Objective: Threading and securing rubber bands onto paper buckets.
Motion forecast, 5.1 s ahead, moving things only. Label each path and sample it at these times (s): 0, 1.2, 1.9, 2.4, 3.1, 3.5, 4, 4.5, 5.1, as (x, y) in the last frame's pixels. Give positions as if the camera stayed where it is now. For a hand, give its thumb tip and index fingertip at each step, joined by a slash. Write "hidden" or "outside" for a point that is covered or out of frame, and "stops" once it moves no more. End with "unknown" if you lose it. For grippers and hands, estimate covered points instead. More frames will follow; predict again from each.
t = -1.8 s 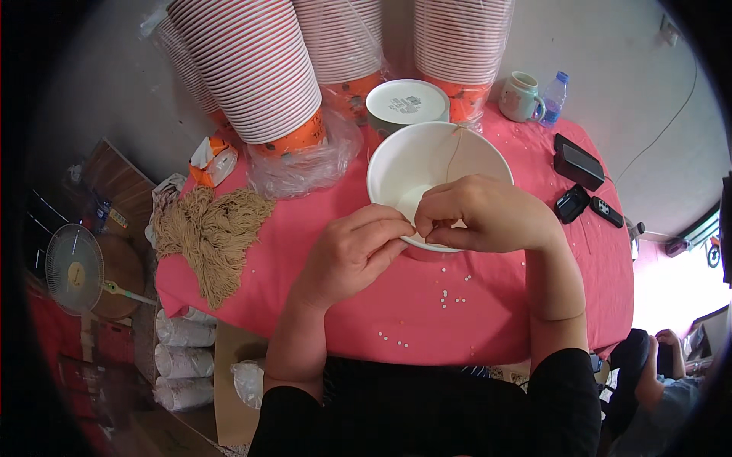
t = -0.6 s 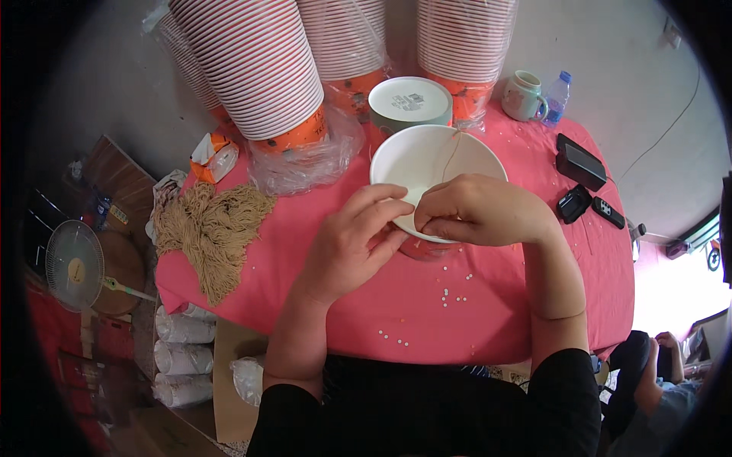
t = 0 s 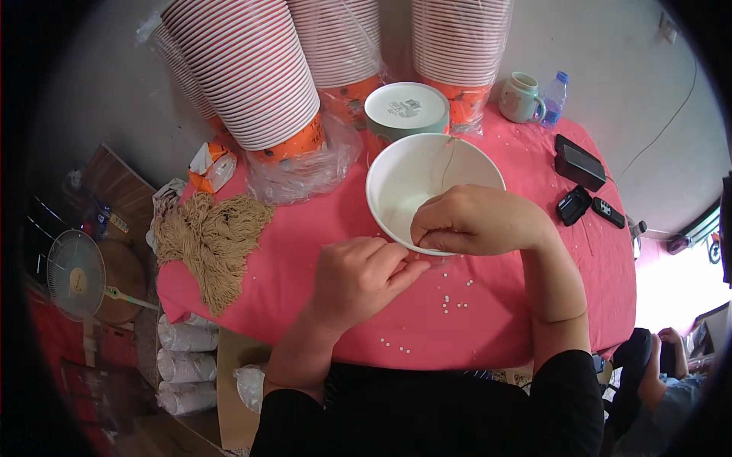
orange paper bucket with green base: (436, 200) (433, 199) (438, 199) (433, 198) (432, 197) (419, 197) stops
tan handle string: (444, 177) (438, 205) (409, 236) (400, 222) (422, 219) (401, 209) (406, 219) (393, 223) (391, 230)
left hand: (418, 265)/(400, 262) (342, 228)/(359, 231) (396, 239)/(407, 229) (389, 225)/(398, 226) (405, 237)/(409, 231) (371, 217)/(369, 211) (374, 224)/(379, 222) (385, 229)/(390, 218) (389, 234)/(385, 231)
right hand: (429, 245)/(428, 243) (459, 194)/(450, 188) (419, 233)/(415, 225) (422, 231)/(418, 218) (443, 212)/(442, 209) (429, 208)/(431, 201) (428, 217)/(429, 207) (402, 227)/(403, 217) (401, 225)/(403, 221)

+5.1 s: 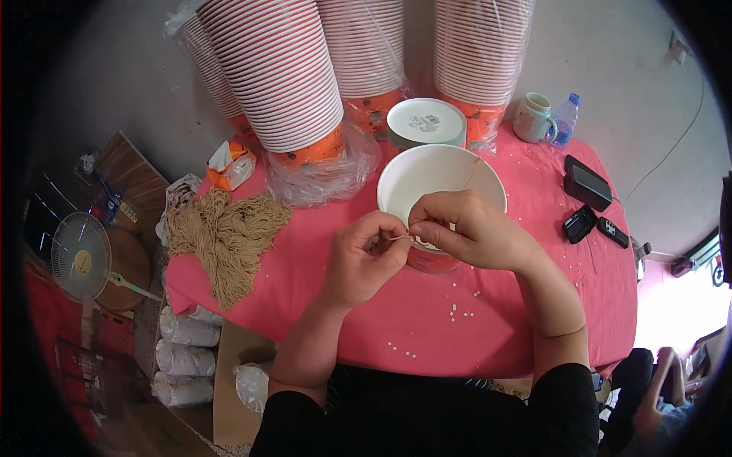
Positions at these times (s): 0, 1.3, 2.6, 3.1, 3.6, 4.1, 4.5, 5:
tan handle string: (408, 238) (408, 233) (415, 218) (417, 218) (409, 232) (403, 235) (425, 213) (451, 189)
left hand: (406, 241)/(403, 238) (394, 229)/(396, 229) (400, 228)/(401, 222) (403, 239)/(403, 237) (404, 240)/(401, 227) (398, 239)/(393, 236) (399, 239)/(396, 234) (393, 247)/(392, 240)
right hand: (419, 233)/(420, 230) (417, 236)/(416, 223) (433, 216)/(432, 209) (436, 211)/(435, 205) (423, 237)/(424, 225) (428, 242)/(421, 224) (461, 214)/(457, 193) (482, 172)/(490, 164)

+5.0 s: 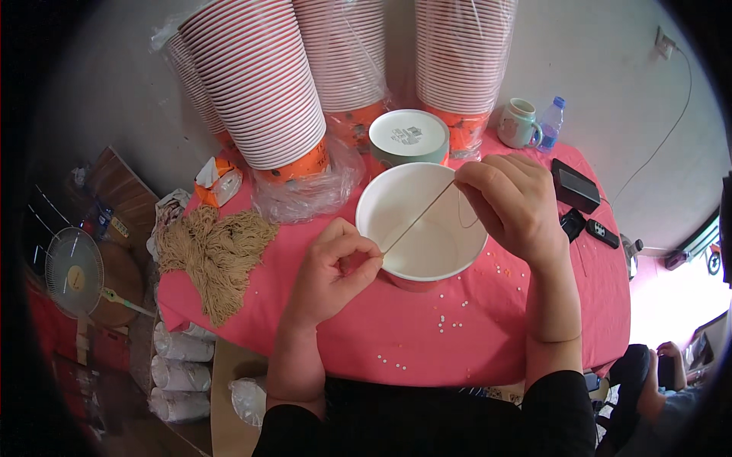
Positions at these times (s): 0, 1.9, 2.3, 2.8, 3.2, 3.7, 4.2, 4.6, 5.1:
orange paper bucket with green base: (422, 226) (423, 228) (429, 231) (426, 219) (426, 222) (424, 221) (411, 254) (412, 239) (395, 215)
tan handle string: (435, 201) (444, 196) (449, 194) (465, 237) (465, 237) (419, 243) (413, 253) (456, 174) (399, 144)
left hand: (377, 262)/(376, 256) (379, 263)/(378, 255) (362, 246)/(381, 230) (371, 257)/(383, 245) (372, 257)/(382, 246) (367, 246)/(369, 230) (349, 245)/(349, 223) (331, 225)/(340, 207) (309, 204)/(323, 194)
right hand: (463, 185)/(470, 178) (469, 181)/(477, 174) (476, 185)/(482, 177) (690, 173)/(699, 153) (629, 139)/(587, 73) (480, 232)/(463, 160) (449, 225)/(449, 207) (504, 180)/(503, 177) (474, 218)/(468, 178)

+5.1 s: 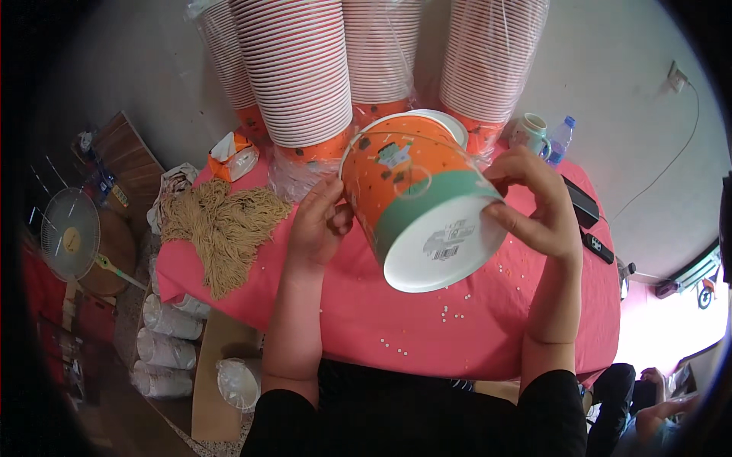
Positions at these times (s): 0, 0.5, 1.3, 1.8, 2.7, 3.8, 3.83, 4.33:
orange paper bucket with green base: (420, 200) (461, 95) (428, 151) (427, 158) (435, 165) (430, 167) (429, 166) (429, 159)
left hand: (335, 183)/(349, 175) (357, 189)/(366, 183) (361, 192)/(371, 186) (360, 192)/(370, 186) (395, 213)/(388, 192) (410, 225)/(410, 209) stops
right hand: (492, 209)/(491, 173) (530, 69)/(522, 67) (468, 119)/(464, 123) (472, 129)/(461, 124) (480, 135)/(472, 125) (468, 127)/(469, 132) (467, 125)/(472, 128) outside

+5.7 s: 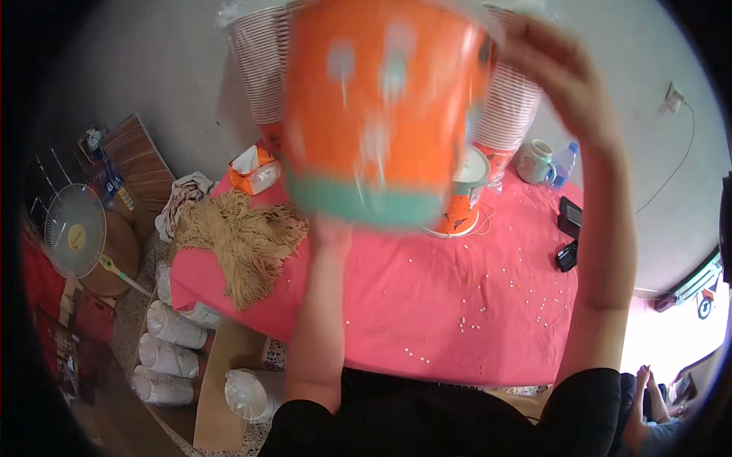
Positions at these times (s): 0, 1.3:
orange paper bucket with green base: (383, 112) (436, 243)
left hand: (325, 191)/(338, 179) (415, 246)/(398, 187)
right hand: (497, 55)/(485, 45) (472, 248)/(463, 238)

